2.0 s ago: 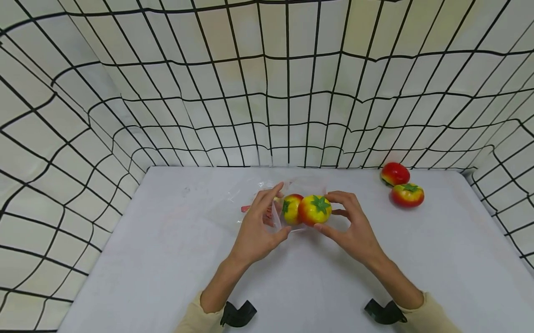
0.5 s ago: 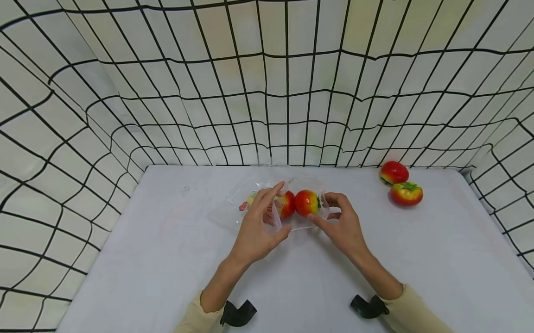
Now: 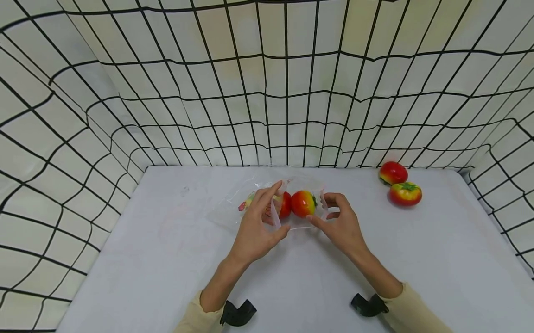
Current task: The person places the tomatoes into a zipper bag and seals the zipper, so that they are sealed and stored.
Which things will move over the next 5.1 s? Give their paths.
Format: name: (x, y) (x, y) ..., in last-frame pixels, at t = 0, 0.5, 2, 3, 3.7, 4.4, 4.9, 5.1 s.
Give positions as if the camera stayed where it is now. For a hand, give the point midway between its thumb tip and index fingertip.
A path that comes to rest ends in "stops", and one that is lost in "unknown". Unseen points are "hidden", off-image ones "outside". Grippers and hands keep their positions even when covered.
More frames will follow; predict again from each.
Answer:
right hand: (304, 206) (308, 208) (351, 189) (381, 185) (388, 186) (396, 187) (389, 191) (385, 193)

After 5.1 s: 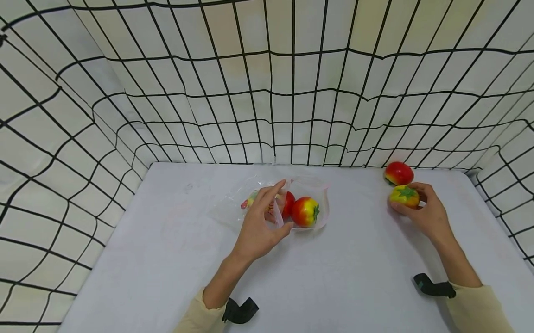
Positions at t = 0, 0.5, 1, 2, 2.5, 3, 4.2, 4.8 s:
red and yellow tomato: (404, 198) (390, 204) (381, 209) (363, 205) (353, 205) (345, 209) (324, 214) (318, 207)
right hand: (391, 193) (377, 200) (368, 207) (353, 204) (345, 207) (337, 209) (319, 215) (317, 209)

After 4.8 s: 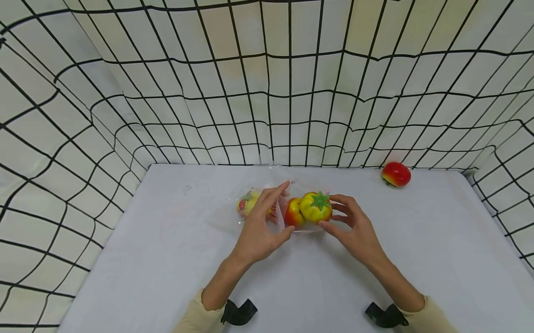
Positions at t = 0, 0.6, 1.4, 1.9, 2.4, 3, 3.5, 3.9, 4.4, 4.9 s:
right hand: (314, 209) (310, 205) (311, 203) (316, 200) (339, 190) (364, 181) (376, 180) (382, 180) stops

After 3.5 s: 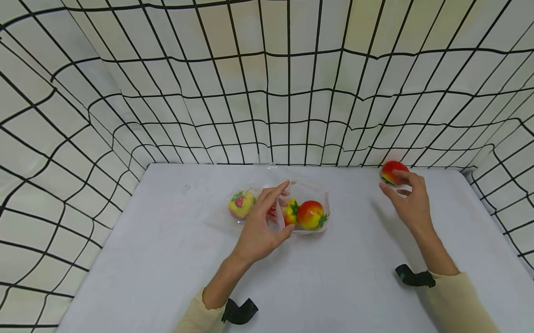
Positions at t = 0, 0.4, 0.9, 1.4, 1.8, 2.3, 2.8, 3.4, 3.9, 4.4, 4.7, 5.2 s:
mostly red tomato: (395, 173) (395, 173) (395, 173) (395, 173) (396, 173) (393, 175) (391, 176) (390, 176) (385, 184) (372, 189) (366, 191) (355, 190)
right hand: (375, 179) (381, 179) (381, 177) (381, 176) (384, 175) (383, 175) (383, 176) (385, 175) (377, 182) (365, 188) (359, 189) (348, 191)

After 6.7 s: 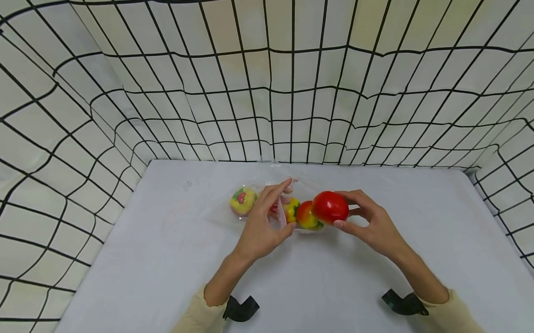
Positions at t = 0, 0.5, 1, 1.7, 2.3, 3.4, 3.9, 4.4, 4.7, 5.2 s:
clear zipper bag: (274, 203) (274, 203) (275, 203) (274, 205) (276, 205) (278, 206) (280, 201) (282, 197) stops
red and yellow tomato: (290, 210) hidden hidden hidden hidden (283, 207) (279, 201) (279, 194) stops
red and yellow tomato: (310, 215) (310, 215) (310, 215) (310, 215) (305, 219) (298, 220) (294, 212) (294, 203) stops
mostly red tomato: (330, 207) (319, 207) (318, 199) (314, 194) (309, 197) (303, 198) (311, 195) (321, 197) stops
red and yellow tomato: (270, 206) (270, 206) (270, 206) (270, 206) (270, 206) hidden (264, 190) (263, 190) (263, 188) (266, 187)
red and yellow tomato: (244, 202) (244, 202) (244, 202) (244, 202) (244, 202) (235, 196) (240, 188) stops
left hand: (284, 202) (286, 205) (289, 209) (287, 210) (280, 206) (267, 218) (256, 211) (246, 204) stops
right hand: (325, 208) (316, 209) (314, 199) (313, 199) (315, 201) (318, 203) (328, 200) (334, 198) (331, 198) (321, 204)

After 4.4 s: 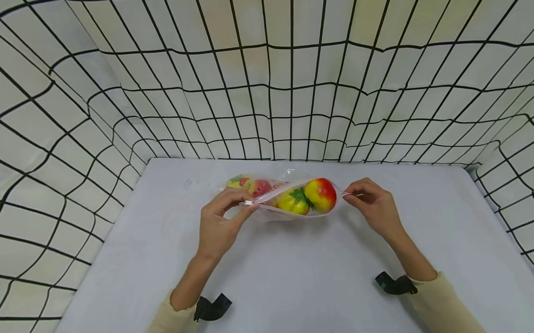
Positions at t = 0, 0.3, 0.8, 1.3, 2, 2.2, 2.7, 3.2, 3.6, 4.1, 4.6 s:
red and yellow tomato: (279, 192) (277, 193) (279, 192) hidden hidden hidden (286, 191) (290, 191) stops
red and yellow tomato: (293, 202) (291, 203) (293, 201) (283, 209) (278, 201) (277, 202) (280, 204) (270, 204) stops
mostly red tomato: (320, 195) (319, 196) (320, 196) (309, 201) (303, 197) (302, 200) (305, 199) (302, 203) (302, 203) (304, 199) (305, 198)
red and yellow tomato: (260, 190) (261, 188) (263, 187) (260, 188) (264, 185) (264, 185) (267, 185) (267, 184) stops
left hand: (246, 202) (246, 201) (246, 198) (245, 200) (238, 195) (238, 195) (237, 200) stops
right hand: (334, 195) (330, 196) (321, 202) (314, 208) (319, 203) (320, 201) (328, 206) (327, 206) (328, 208) (331, 201) (335, 197)

